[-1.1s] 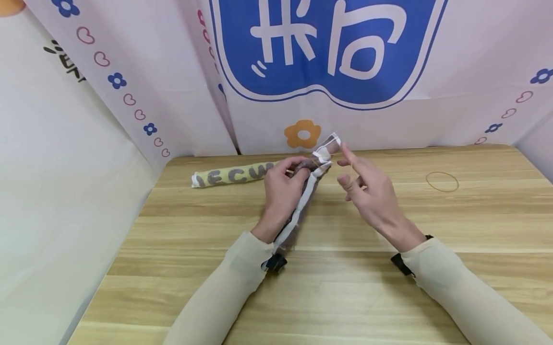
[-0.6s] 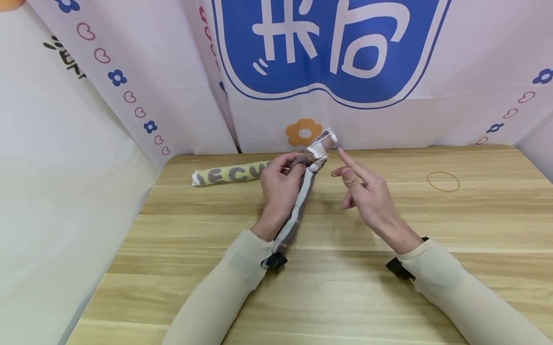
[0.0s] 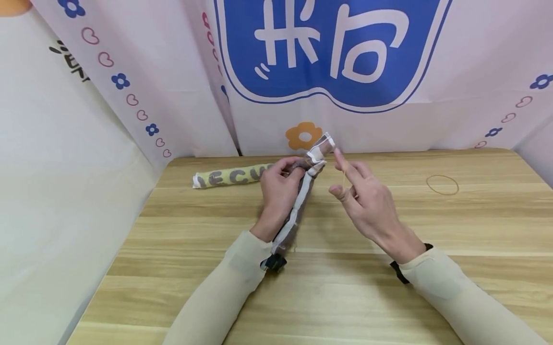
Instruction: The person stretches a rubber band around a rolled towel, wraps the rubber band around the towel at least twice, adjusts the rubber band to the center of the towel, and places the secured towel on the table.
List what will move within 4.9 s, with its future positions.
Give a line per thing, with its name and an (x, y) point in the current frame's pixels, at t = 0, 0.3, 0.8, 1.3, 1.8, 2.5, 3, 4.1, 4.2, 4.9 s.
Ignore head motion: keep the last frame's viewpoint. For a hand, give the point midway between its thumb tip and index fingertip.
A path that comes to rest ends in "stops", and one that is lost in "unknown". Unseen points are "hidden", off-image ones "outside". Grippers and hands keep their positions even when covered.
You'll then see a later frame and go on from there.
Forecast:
brown rolled towel with white trim: (301, 197) (299, 198) (298, 198) (297, 196) (309, 192) (312, 189) (315, 181) (322, 191) (322, 192) (324, 197)
yellow rubber band: (343, 176) (342, 181) (338, 184) (340, 178) (343, 168) (350, 173) (355, 175) (350, 187) (350, 189) (348, 195)
left hand: (295, 164) (294, 164) (293, 163) (290, 160) (306, 159) (311, 166) (317, 172) (320, 186) (320, 187) (320, 193)
right hand: (328, 168) (322, 175) (316, 180) (322, 171) (334, 163) (331, 168) (334, 169) (328, 180) (328, 180) (325, 185)

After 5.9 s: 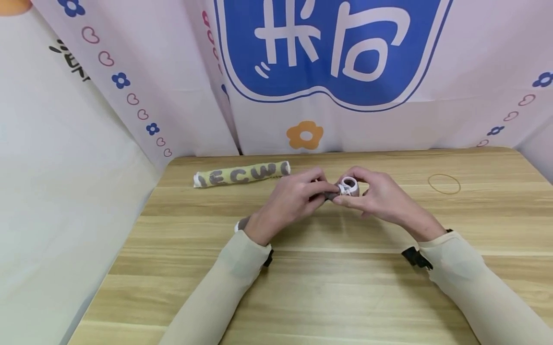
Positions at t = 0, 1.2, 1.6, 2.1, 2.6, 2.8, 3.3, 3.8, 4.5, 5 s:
brown rolled towel with white trim: (329, 196) (326, 195) (324, 195) (321, 196) (316, 198) (314, 199) (313, 201) (308, 198) stops
yellow rubber band: (343, 198) (343, 196) (342, 196) (342, 192) (338, 185) (334, 180) (333, 175) (328, 174) (324, 167) (325, 167)
left hand: (323, 191) (327, 190) (329, 191) (328, 188) (321, 179) (319, 176) (316, 173) (309, 168) stops
right hand: (328, 195) (328, 192) (328, 191) (330, 189) (331, 183) (332, 181) (332, 180) (330, 185) (324, 183) (329, 177)

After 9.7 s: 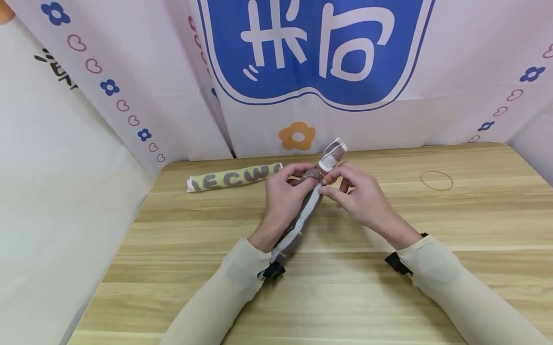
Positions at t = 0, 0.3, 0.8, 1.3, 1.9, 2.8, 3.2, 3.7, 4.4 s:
brown rolled towel with white trim: (307, 205) (308, 205) (309, 204) (310, 205) (309, 205) (309, 206) (306, 206) (306, 208) (320, 232)
yellow rubber band: (322, 175) (324, 172) (324, 171) (324, 176) (322, 180) (323, 178) (321, 176) (326, 177) (320, 190)
right hand: (316, 188) (321, 181) (322, 177) (320, 183) (321, 189) (321, 186) (317, 183) (318, 185) (315, 194)

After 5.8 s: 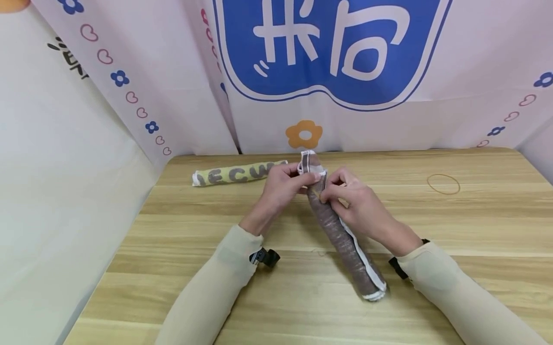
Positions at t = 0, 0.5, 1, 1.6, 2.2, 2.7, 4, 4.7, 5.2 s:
brown rolled towel with white trim: (337, 228) (327, 215) (320, 221) (329, 219) (329, 219) (334, 215) (328, 212) (330, 210) (320, 218)
yellow rubber band: (316, 196) (313, 190) (316, 190) (319, 189) (321, 188) (318, 191) (323, 185) (327, 188) (320, 193)
left hand: (309, 175) (297, 165) (299, 163) (305, 165) (307, 173) (308, 172) (306, 167) stops

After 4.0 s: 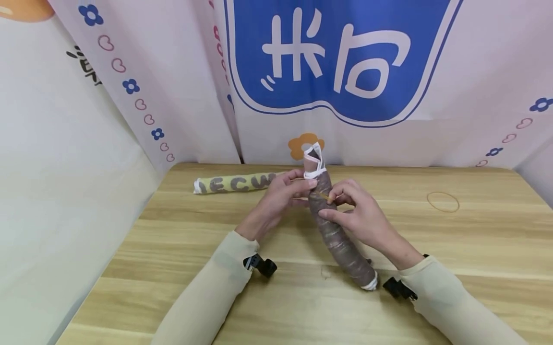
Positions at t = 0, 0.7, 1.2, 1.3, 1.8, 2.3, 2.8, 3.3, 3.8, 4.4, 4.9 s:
brown rolled towel with white trim: (328, 225) (330, 222) (319, 230) (320, 230) (323, 229) (331, 235) (321, 234) stops
yellow rubber band: (324, 197) (328, 200) (321, 205) (322, 203) (325, 199) (327, 205) (316, 211) (323, 203) stops
left hand: (307, 179) (307, 183) (306, 180) (307, 180) (310, 185) (311, 192) (304, 185) (314, 189) stops
right hand: (317, 207) (317, 207) (315, 214) (316, 212) (317, 207) (316, 213) (311, 219) (318, 209) stops

